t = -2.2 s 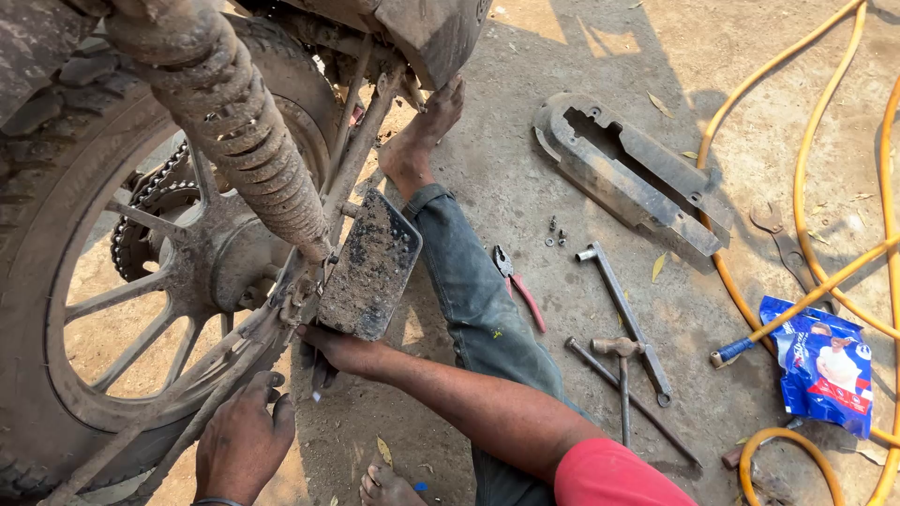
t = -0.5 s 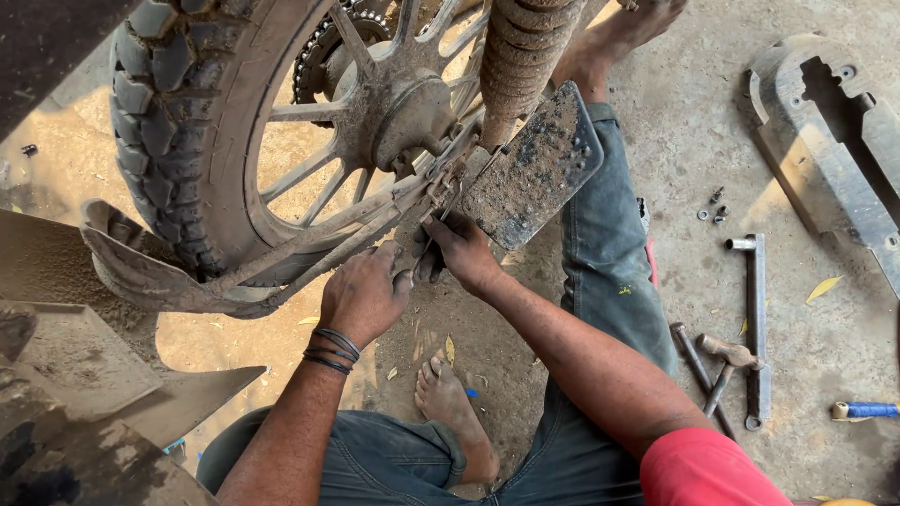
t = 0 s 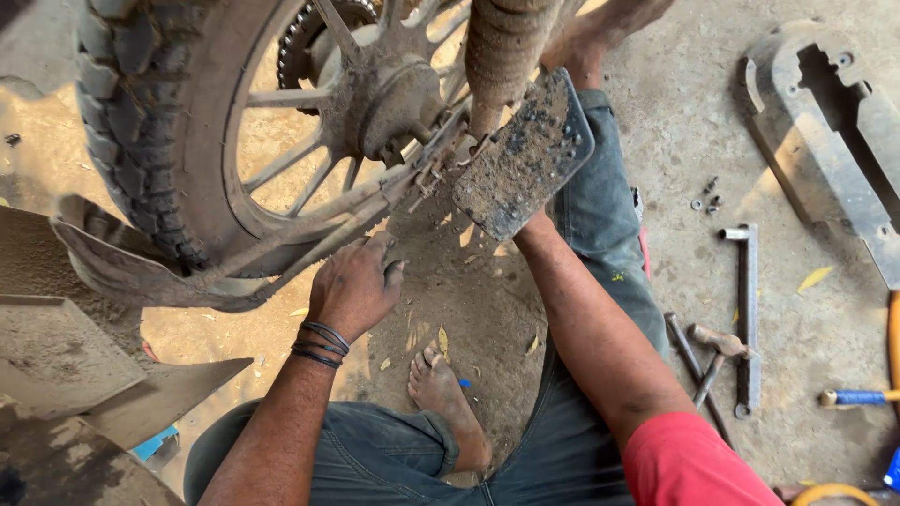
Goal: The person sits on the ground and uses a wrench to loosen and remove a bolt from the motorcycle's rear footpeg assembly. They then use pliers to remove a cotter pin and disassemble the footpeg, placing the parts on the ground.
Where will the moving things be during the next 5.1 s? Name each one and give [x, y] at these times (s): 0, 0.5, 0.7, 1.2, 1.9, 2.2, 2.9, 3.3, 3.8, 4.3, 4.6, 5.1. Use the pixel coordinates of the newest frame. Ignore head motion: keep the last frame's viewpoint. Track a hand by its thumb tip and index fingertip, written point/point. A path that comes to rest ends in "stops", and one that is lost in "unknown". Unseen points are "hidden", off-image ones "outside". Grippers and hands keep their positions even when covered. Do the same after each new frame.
left hand: [397, 267]/[380, 253] [399, 271]/[378, 248] [392, 265]/[379, 242] [403, 270]/[378, 238] [407, 280]/[385, 253] [391, 276]/[379, 235] [396, 260]/[376, 241] [399, 257]/[383, 244] [400, 261]/[380, 243] [399, 268]/[387, 235] [389, 267]/[377, 251] [398, 269]/[380, 260]
right hand: [470, 177]/[468, 164] [433, 198]/[432, 225] [427, 207]/[425, 228] [482, 181]/[486, 158] [426, 202]/[419, 224] [424, 203]/[414, 227] [439, 200]/[438, 216] [441, 189]/[439, 193] [432, 199]/[429, 217] [448, 178]/[447, 183] [465, 186]/[466, 172] [414, 216]/[401, 231]

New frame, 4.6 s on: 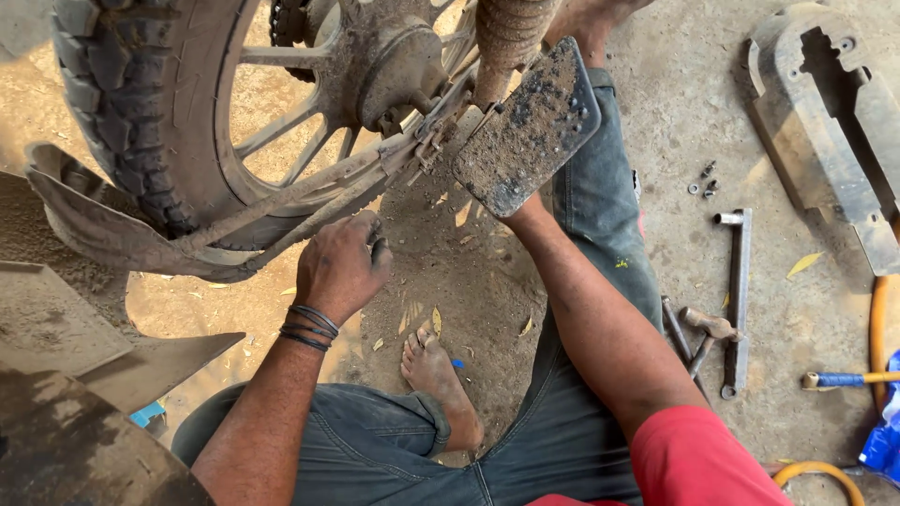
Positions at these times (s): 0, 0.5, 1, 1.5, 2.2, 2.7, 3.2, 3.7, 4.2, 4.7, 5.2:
left hand: [384, 246]/[372, 229] [394, 248]/[374, 238] [392, 257]/[383, 226] [373, 252]/[366, 227] [383, 246]/[368, 221] [395, 254]/[390, 241] [412, 257]/[386, 231] [412, 259]/[382, 242] [371, 209]/[351, 200] [357, 209]/[340, 202] [360, 209]/[341, 219]
right hand: [462, 165]/[464, 150] [410, 193]/[397, 208] [421, 188]/[421, 183] [439, 173]/[441, 138] [430, 168]/[424, 171] [444, 174]/[414, 212] [458, 149]/[427, 198] [476, 162]/[485, 134] [465, 149]/[431, 195] [461, 159]/[466, 139] [452, 155]/[461, 154]

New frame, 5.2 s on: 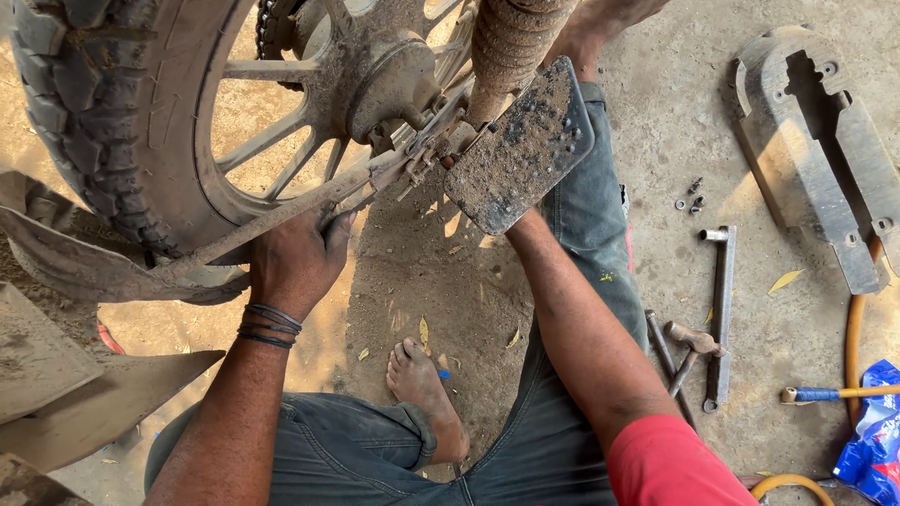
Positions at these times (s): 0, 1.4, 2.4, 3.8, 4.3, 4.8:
left hand: [348, 220]/[328, 229] [346, 220]/[323, 225] [350, 222]/[321, 223] [347, 219]/[329, 201] [393, 239]/[381, 235] [397, 232]/[385, 229]
right hand: [442, 165]/[451, 164] [445, 159]/[406, 216] [425, 173]/[407, 216] [448, 154]/[443, 146] [442, 169]/[420, 222] [440, 158]/[419, 216]

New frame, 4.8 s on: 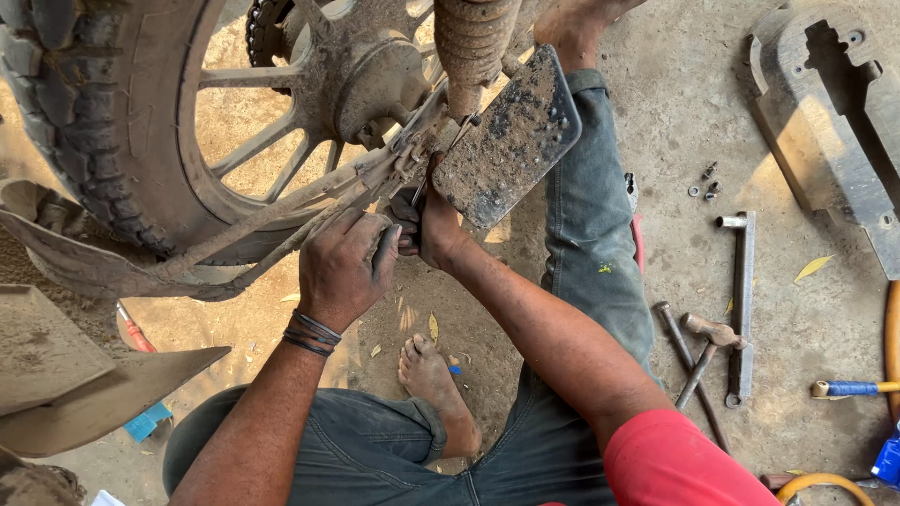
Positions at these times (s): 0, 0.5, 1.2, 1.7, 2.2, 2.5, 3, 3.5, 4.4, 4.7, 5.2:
slim steel ring wrench: [419, 190] [422, 190] [426, 191] [422, 193] [417, 196] [416, 199] [466, 139] [458, 172] [446, 223] [441, 219] [431, 212]
left hand: [395, 229]/[384, 226] [392, 232]/[377, 228] [400, 237]/[387, 224] [399, 236]/[385, 223] [396, 233]/[381, 223] [400, 229]/[387, 220] [433, 217]/[420, 209] [414, 231]/[397, 220] unknown
right hand: [439, 155]/[420, 213] [449, 119]/[466, 143] [430, 169]/[423, 204] [441, 173]/[407, 208] [451, 159]/[407, 211] [442, 161]/[378, 209] [487, 108]/[496, 89] [452, 149]/[456, 113] [444, 225]/[455, 232] [515, 87]/[507, 102] [483, 178]/[466, 191]

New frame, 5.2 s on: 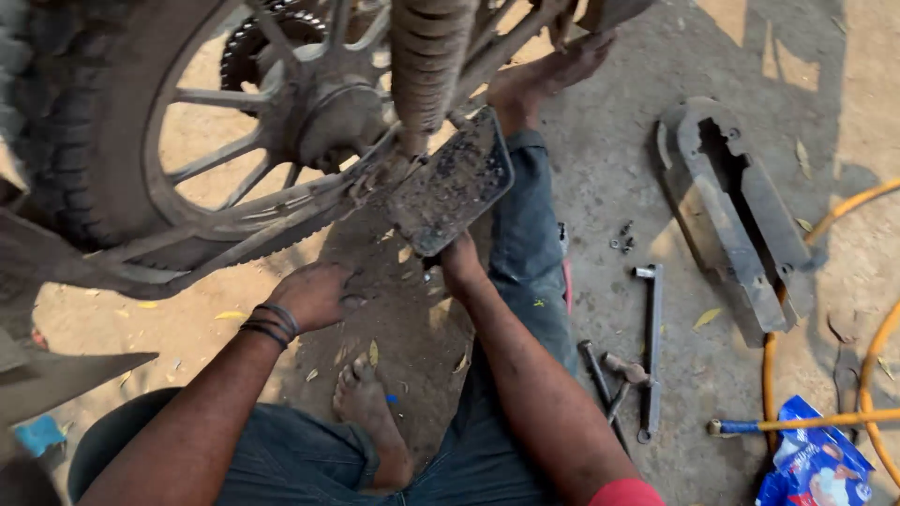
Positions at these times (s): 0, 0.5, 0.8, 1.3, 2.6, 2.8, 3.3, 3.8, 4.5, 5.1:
slim steel ring wrench: [381, 240] [371, 232] [360, 239] [373, 226] hidden hidden [367, 231] hidden hidden hidden
left hand: [353, 310]/[346, 286] [346, 305]/[332, 285] [341, 298]/[315, 301] [338, 291]/[320, 272] [338, 288]/[316, 263] [339, 290]/[318, 267] [342, 291]/[318, 273] [345, 288]/[326, 267] [345, 295]/[330, 269] [347, 304]/[336, 267]
right hand: [432, 213]/[415, 224] [389, 191]/[375, 219] [381, 205]/[370, 227] [397, 184]/[371, 225] [398, 163]/[394, 189] [406, 176]/[412, 185] [374, 197]/[363, 234] [409, 192]/[412, 180] [437, 158]/[424, 167] [395, 185]/[404, 197]

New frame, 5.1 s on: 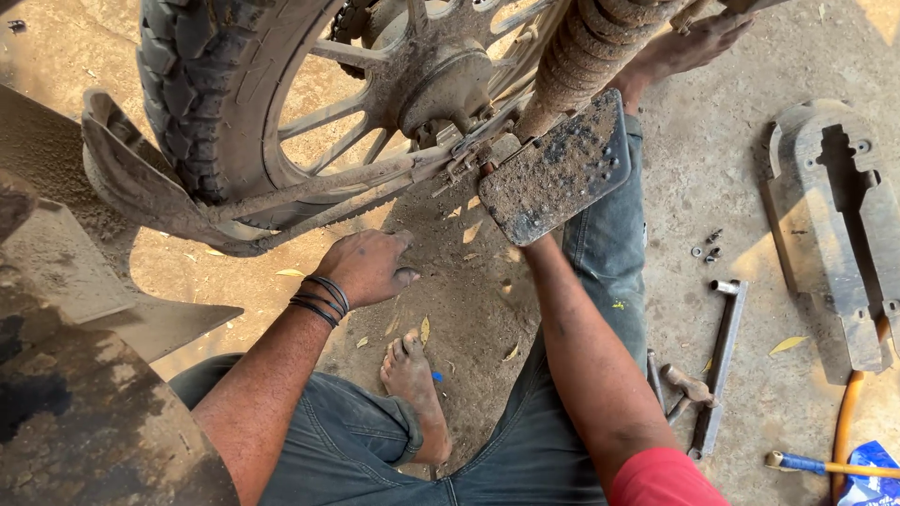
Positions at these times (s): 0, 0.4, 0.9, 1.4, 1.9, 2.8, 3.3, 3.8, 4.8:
slim steel ring wrench: hidden hidden [451, 203] [460, 201] [468, 199] hidden hidden hidden hidden
left hand: [413, 280]/[404, 240] [412, 282]/[404, 245] [412, 284]/[400, 256] [414, 282]/[406, 250] [413, 285]/[406, 248] [414, 274]/[403, 239] [404, 281]/[392, 250] [401, 281]/[388, 250] [358, 201]/[336, 190]
right hand: [477, 163]/[482, 176] [496, 182]/[496, 168] [461, 178]/[449, 208] [514, 155]/[518, 144] [474, 175]/[466, 202] [489, 188]/[498, 161] [468, 165]/[459, 156] [466, 154]/[449, 144] [466, 150]/[448, 142]

